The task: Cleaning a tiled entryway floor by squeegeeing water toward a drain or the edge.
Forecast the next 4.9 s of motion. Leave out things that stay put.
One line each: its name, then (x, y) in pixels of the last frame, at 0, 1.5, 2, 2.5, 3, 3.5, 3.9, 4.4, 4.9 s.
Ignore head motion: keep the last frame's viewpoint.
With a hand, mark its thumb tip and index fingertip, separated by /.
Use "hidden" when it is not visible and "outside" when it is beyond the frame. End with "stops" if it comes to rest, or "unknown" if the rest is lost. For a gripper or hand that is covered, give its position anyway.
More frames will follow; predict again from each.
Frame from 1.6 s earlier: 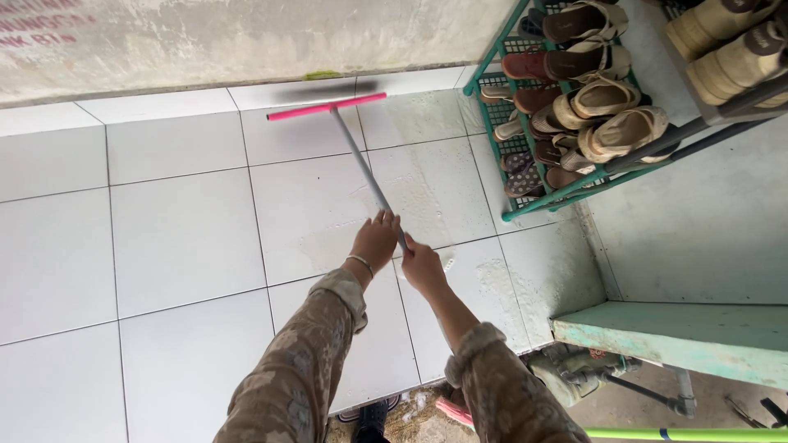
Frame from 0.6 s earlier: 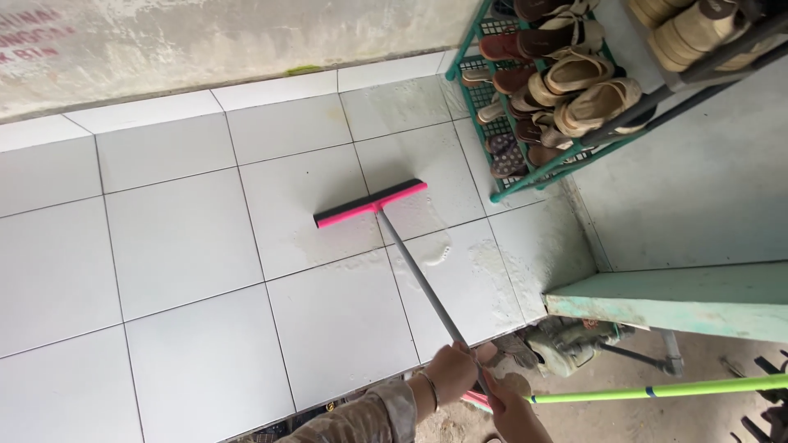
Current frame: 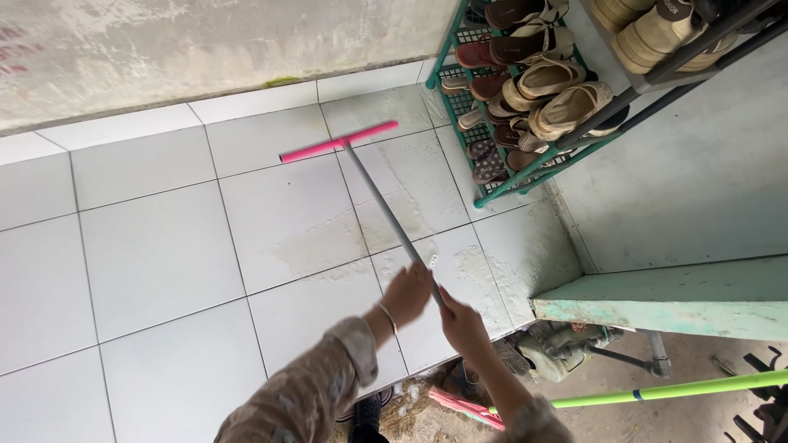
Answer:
pink floor squeegee with gray handle: (379, 198) (447, 287) (412, 173) (402, 136) (443, 210) (476, 335) (410, 289) (339, 296) (404, 358)
left hand: (420, 292)/(426, 271) (478, 381)/(507, 368) (440, 237)/(442, 231) (423, 197)/(424, 184) (461, 294)/(471, 285) outside (444, 369)/(458, 361) (382, 364)/(394, 352) outside/(483, 431)
right hand: (443, 309)/(441, 290) (525, 432)/(522, 400) (466, 278)/(467, 260) (442, 214)/(438, 205) (485, 332)/(486, 313) outside (492, 433)/(484, 400) (425, 409)/(419, 379) outside

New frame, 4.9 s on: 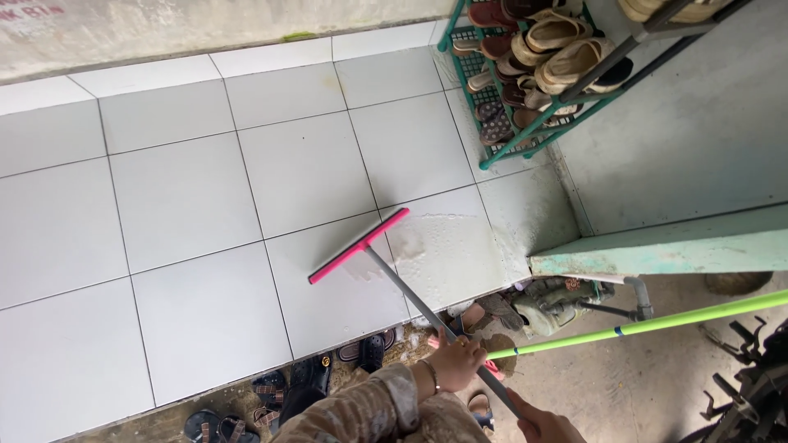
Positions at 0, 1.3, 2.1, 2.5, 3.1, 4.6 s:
pink floor squeegee with gray handle: (409, 293) (404, 297) (304, 195) (401, 267) (399, 237) (336, 291)
left hand: (464, 369)/(477, 358) (474, 358)/(484, 345) (354, 238)/(356, 226) (450, 339)/(471, 314) (448, 298)/(453, 285) (386, 347)/(391, 333)
right hand: (521, 419)/(510, 389) (538, 397)/(522, 372) (384, 267)/(378, 250) (507, 374)/(497, 348) (486, 341)/(479, 319) (421, 401)/(415, 373)

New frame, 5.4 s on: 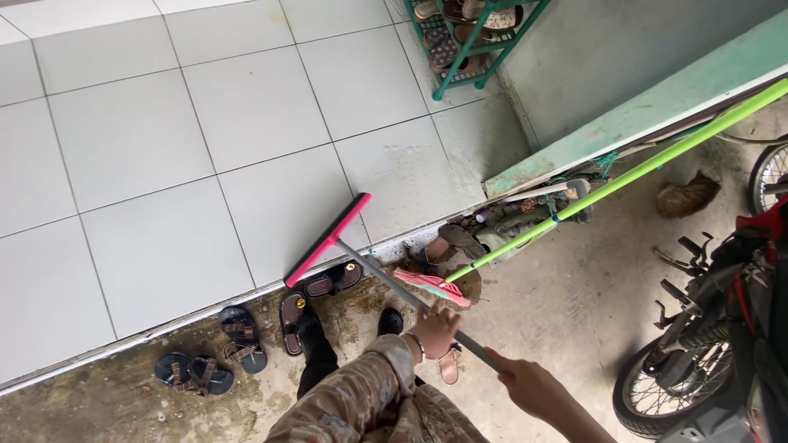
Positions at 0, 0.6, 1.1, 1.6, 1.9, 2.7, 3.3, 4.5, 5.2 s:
pink floor squeegee with gray handle: (385, 278) (369, 258) (379, 239) (450, 273) (390, 258) (287, 212) (431, 267) (414, 143) (462, 246)
left hand: (445, 339)/(459, 317) (431, 305)/(442, 289) (434, 282)/(444, 265) (510, 332)/(520, 312) (457, 300)/(461, 288) (343, 241)/(346, 235) (491, 327)/(504, 305) (432, 203)/(438, 202) (490, 329)/(503, 334)
right hand: (500, 374)/(485, 349) (491, 330)/(475, 310) (488, 304)/(475, 287) (572, 368)/(559, 347) (518, 328)/(500, 306) (386, 262)/(379, 248) (553, 361)/(541, 340) (460, 238)/(461, 219) (520, 398)/(520, 372)

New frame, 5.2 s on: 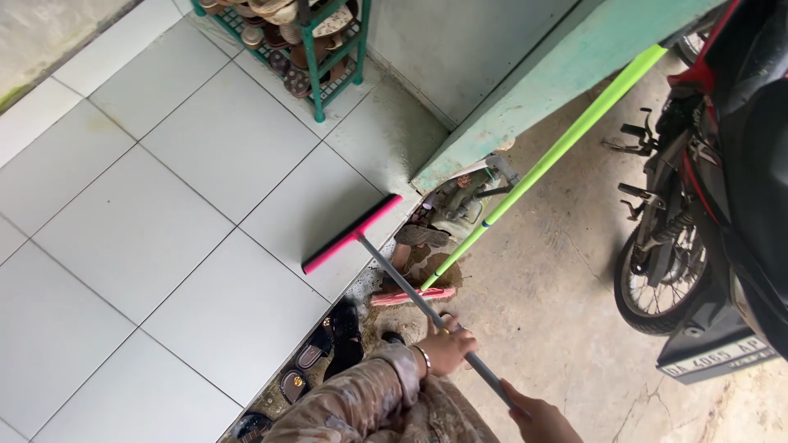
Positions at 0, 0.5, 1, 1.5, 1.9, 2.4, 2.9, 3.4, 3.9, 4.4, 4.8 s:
pink floor squeegee with gray handle: (399, 279) (382, 235) (374, 235) (414, 300) (357, 277) (384, 319) (427, 322) (356, 249) (309, 225) (390, 276) (409, 271)
left hand: (457, 353)/(470, 350) (433, 304)/(444, 294) (412, 298)/(421, 290) (459, 376)/(471, 367) (414, 330)/(421, 320) (446, 377)/(455, 363) (494, 378)/(497, 367) (416, 305)/(421, 298) (360, 266)/(360, 256) (444, 340)/(455, 319) (459, 337)/(466, 321)
right hand: (508, 407)/(500, 379) (481, 354)/(473, 328) (450, 347)/(446, 323) (503, 437)/(498, 407) (463, 386)/(453, 357) (504, 429)/(490, 398) (560, 437)/(542, 405) (468, 359)/(461, 333) (395, 309)/(387, 284) (496, 391)/(487, 364) (505, 396)/(498, 368)

